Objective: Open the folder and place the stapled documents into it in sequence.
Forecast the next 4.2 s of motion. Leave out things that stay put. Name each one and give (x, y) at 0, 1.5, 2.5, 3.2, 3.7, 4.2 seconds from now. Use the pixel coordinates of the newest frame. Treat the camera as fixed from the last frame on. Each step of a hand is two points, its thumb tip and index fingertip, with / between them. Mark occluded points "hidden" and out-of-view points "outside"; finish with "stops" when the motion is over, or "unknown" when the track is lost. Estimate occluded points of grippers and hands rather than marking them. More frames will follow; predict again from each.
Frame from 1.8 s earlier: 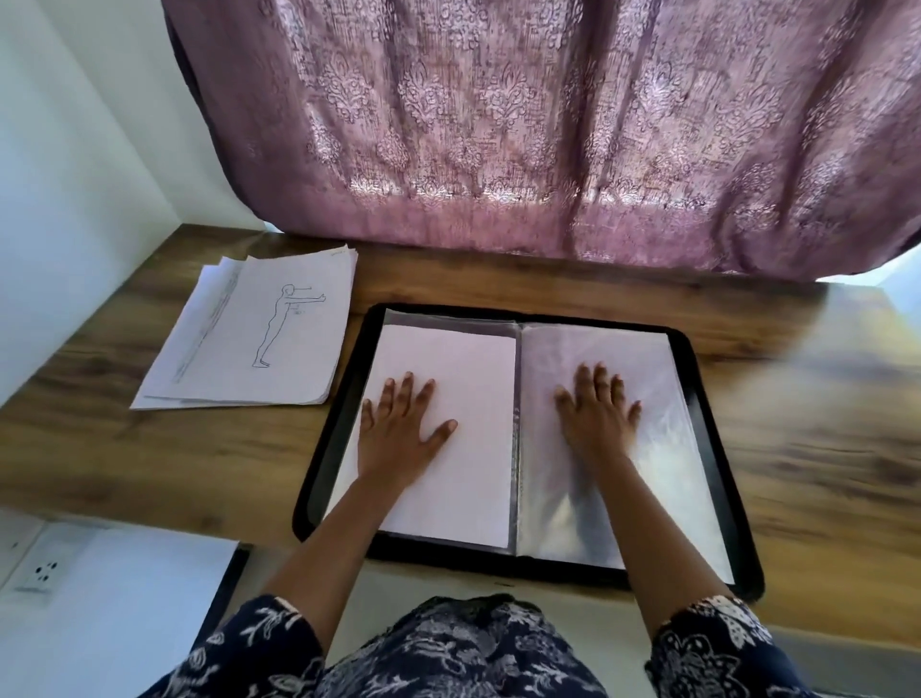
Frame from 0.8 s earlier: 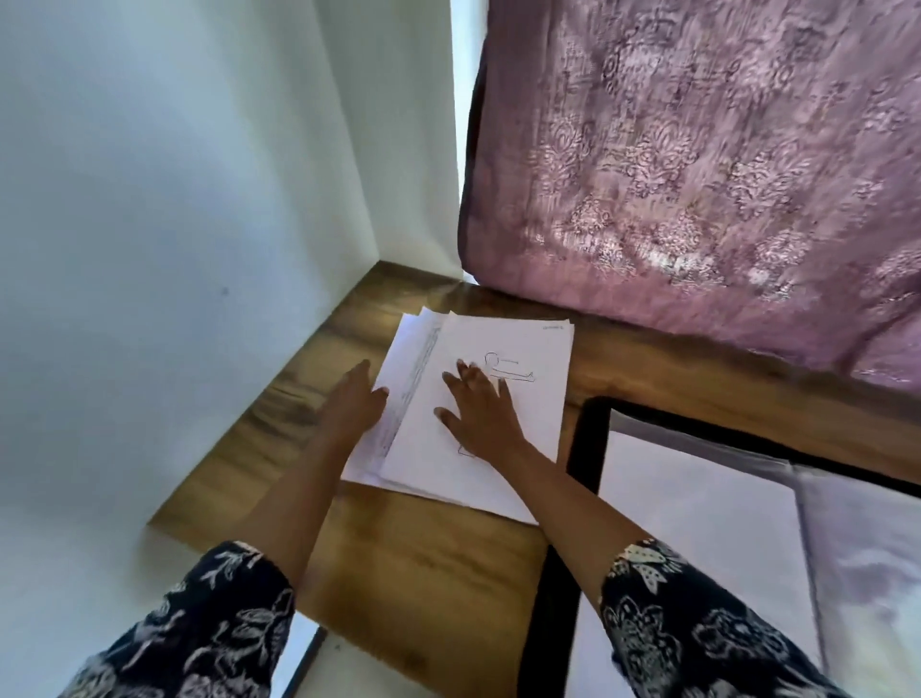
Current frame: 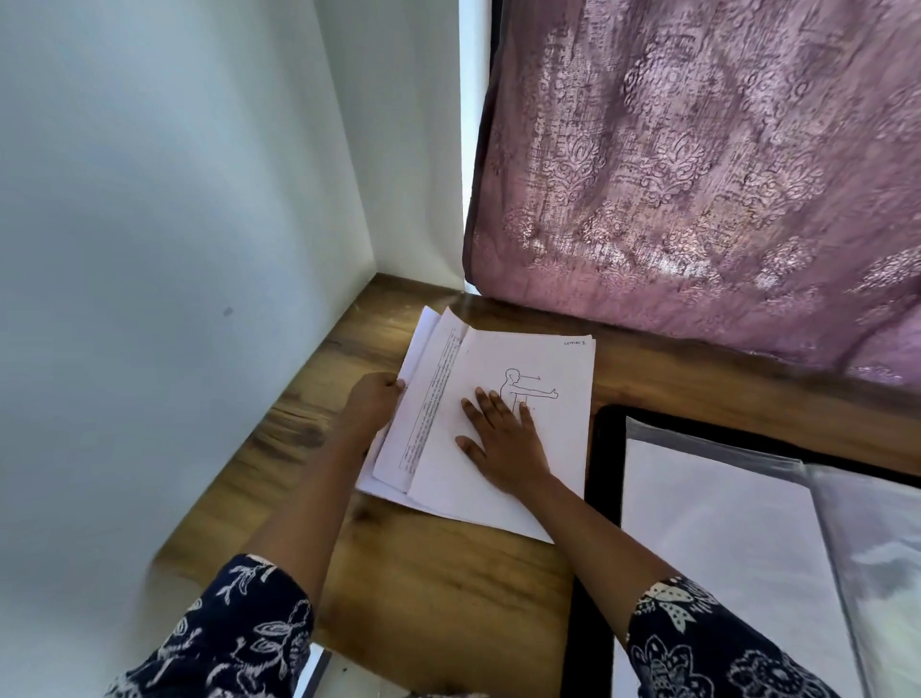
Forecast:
stapled text document with dark header: (426, 403) (691, 472) outside outside outside outside
left hand: (398, 379)/(400, 391) (602, 421)/(622, 435) outside (852, 509)/(839, 485) (869, 508)/(841, 490) (845, 475)/(864, 481)
right hand: (466, 434)/(467, 394) (750, 493)/(736, 459) outside outside outside outside

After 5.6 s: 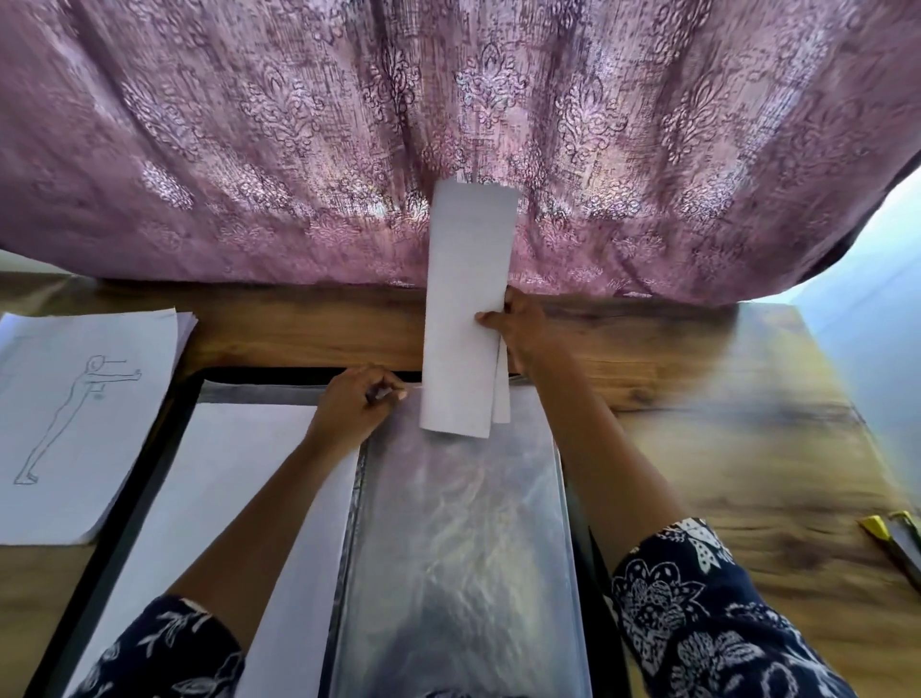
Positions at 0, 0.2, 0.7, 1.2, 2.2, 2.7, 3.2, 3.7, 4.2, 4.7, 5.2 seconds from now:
stapled text document with dark header: (466, 309) (474, 340) (465, 356) (459, 370) (466, 368) (457, 367) (466, 371) (463, 441) (455, 440) (461, 420) (468, 437)
left hand: (399, 392)/(401, 393) (417, 384)/(413, 389) (436, 362)/(426, 341) (362, 339)/(361, 318) (392, 427)/(393, 398) (393, 422)/(393, 396) (378, 408)/(389, 387) (377, 409)/(389, 386) (382, 407)/(387, 382) (381, 414)/(393, 387) (378, 406)/(389, 381)
right hand: (477, 320)/(477, 299) (482, 333)/(485, 315) (516, 352)/(499, 336) (504, 334)/(502, 309) (429, 470)/(460, 409) (470, 358)/(481, 344) (433, 306)/(448, 276) (456, 328)/(448, 325) (484, 345)/(497, 326) (486, 403)/(500, 376) (453, 326)/(454, 323)

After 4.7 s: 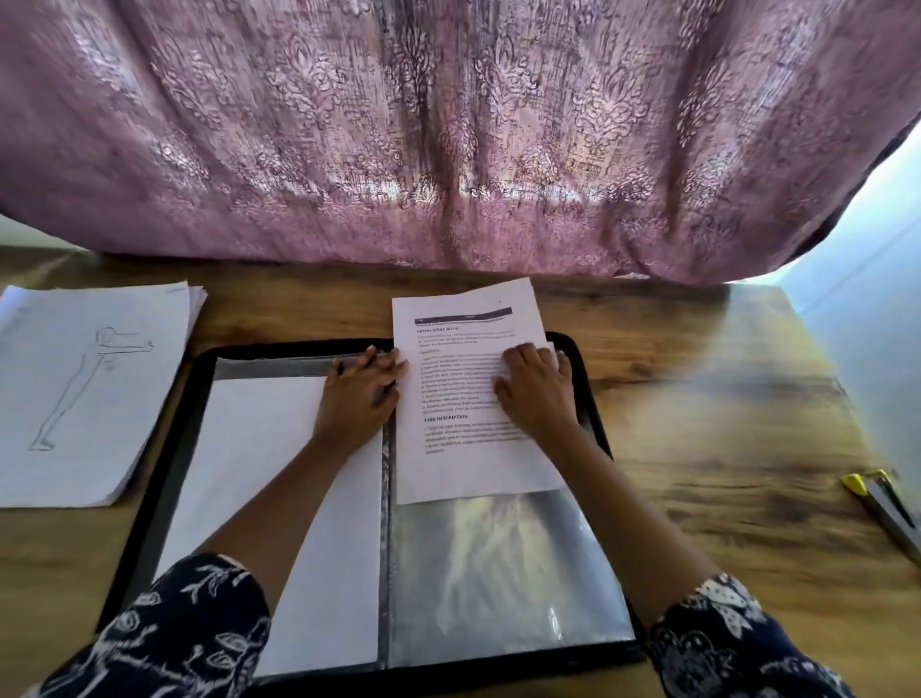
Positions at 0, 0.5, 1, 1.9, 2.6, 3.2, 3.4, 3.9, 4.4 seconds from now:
stapled text document with dark header: (472, 391) (477, 410) (477, 416) (480, 459) (488, 493) (491, 495) (499, 496) stops
left hand: (397, 384)/(404, 361) (392, 378)/(401, 355) (395, 377)/(398, 352) (392, 375)/(396, 350) (392, 373)/(395, 349) (389, 369)/(390, 345) (389, 400)/(387, 374) (391, 504)/(386, 465) (398, 537)/(397, 487)
right hand: (496, 375)/(508, 350) (462, 303)/(462, 301) (445, 308)/(455, 313) (462, 371)/(453, 334) (457, 367)/(452, 360) (481, 334)/(471, 333) (417, 404)/(426, 368) (444, 537)/(465, 479) (454, 575)/(480, 499)

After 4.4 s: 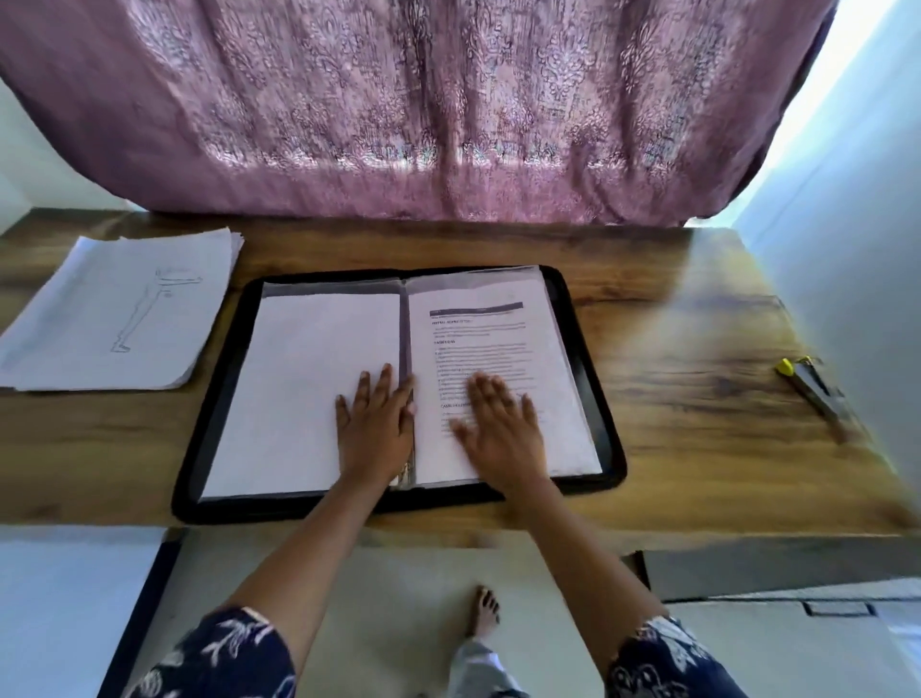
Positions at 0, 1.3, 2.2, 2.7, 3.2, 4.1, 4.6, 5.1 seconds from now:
stapled text document with dark header: (492, 377) (492, 377) (490, 375) (482, 373) (317, 386) (292, 383) stops
stapled document with printed table: hidden hidden hidden hidden hidden (11, 321) (62, 306) outside
clear plastic folder sleeve: (494, 371) (491, 376) (490, 372) (494, 364) (316, 382) (291, 378) stops
left hand: (409, 405)/(407, 372) (404, 335)/(397, 322) (431, 340)/(401, 317) (444, 332)/(434, 323) (239, 318)/(235, 319) (66, 355)/(42, 350) (53, 302)/(31, 312) outside
right hand: (453, 416)/(474, 374) (559, 343)/(562, 344) (545, 352)/(560, 348) (515, 359)/(514, 337) (402, 379)/(389, 350) (190, 350)/(178, 323) (95, 315)/(120, 292) (91, 318)/(118, 293)

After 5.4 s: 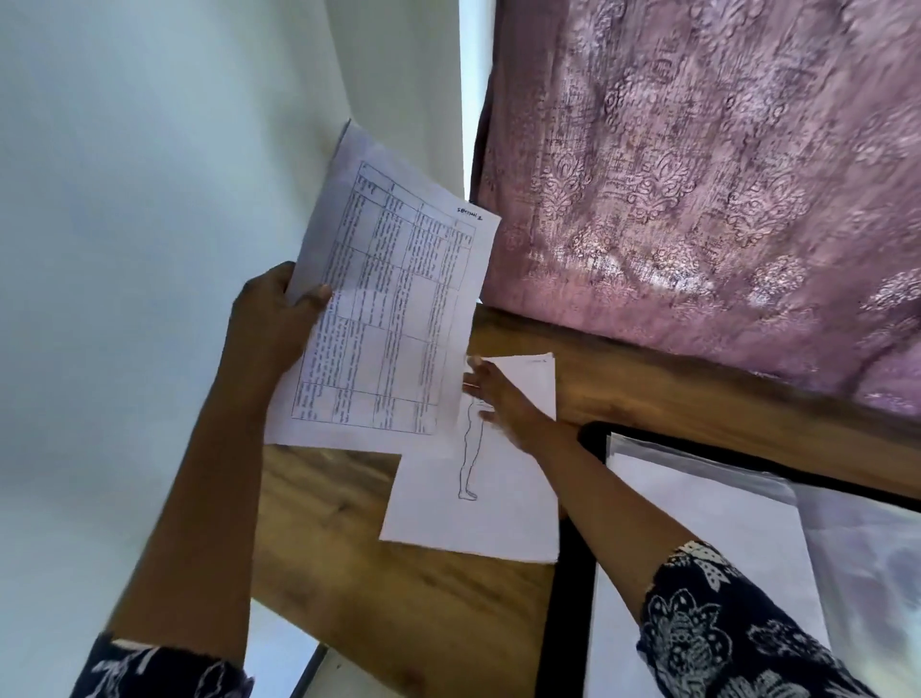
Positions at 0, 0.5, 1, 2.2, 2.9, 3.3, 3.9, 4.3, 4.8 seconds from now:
stapled document with printed table: (386, 302) (684, 458) outside outside outside outside outside outside outside
left hand: (328, 281)/(322, 276) (632, 413)/(639, 424) outside (879, 532)/(871, 522) (881, 503)/(894, 507) (876, 485)/(882, 492) (851, 491)/(838, 491) (900, 523)/(847, 467) (806, 504)/(808, 491)
right hand: (460, 364)/(455, 367) (719, 461)/(722, 417) outside outside outside outside outside outside/(902, 520) outside

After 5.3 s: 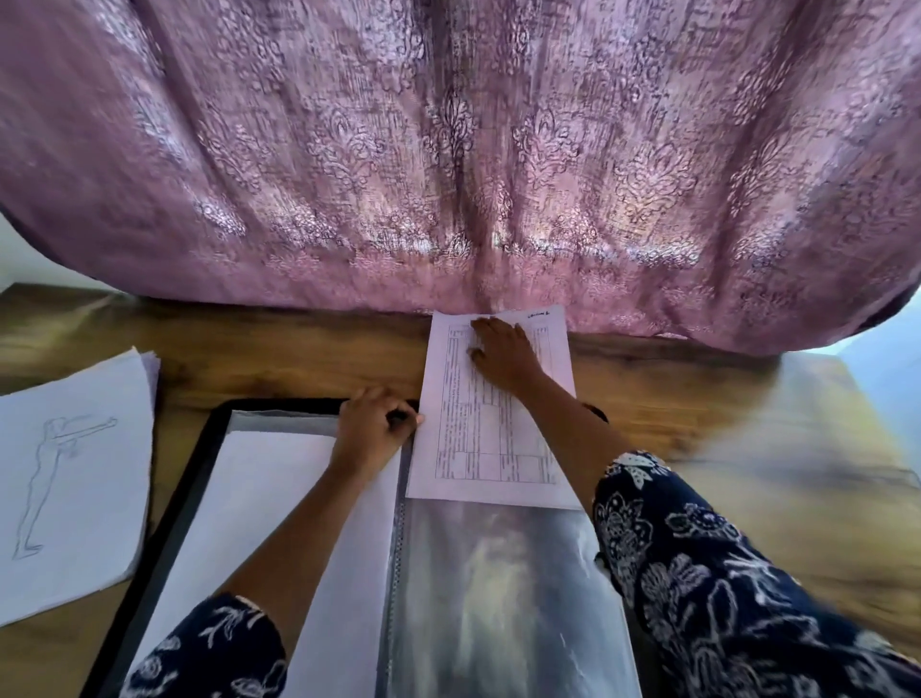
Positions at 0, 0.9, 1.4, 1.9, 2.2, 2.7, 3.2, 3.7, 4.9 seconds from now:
stapled document with printed table: (495, 409) (502, 485) (505, 562) (501, 595) (506, 600) (507, 602) (515, 604) stops
left hand: (421, 414)/(412, 420) (414, 413)/(407, 415) (415, 414)/(410, 419) (411, 428)/(402, 410) (430, 450)/(433, 441) (445, 482)/(441, 450) (448, 506)/(434, 464) (473, 631)/(445, 538) (431, 502)/(426, 451)
right hand: (472, 346)/(476, 316) (446, 364)/(448, 364) (457, 412)/(455, 412) (484, 449)/(479, 428) (494, 430)/(495, 411) (483, 470)/(490, 436) (517, 515)/(540, 455) (535, 635)/(565, 554) (495, 520)/(520, 452)

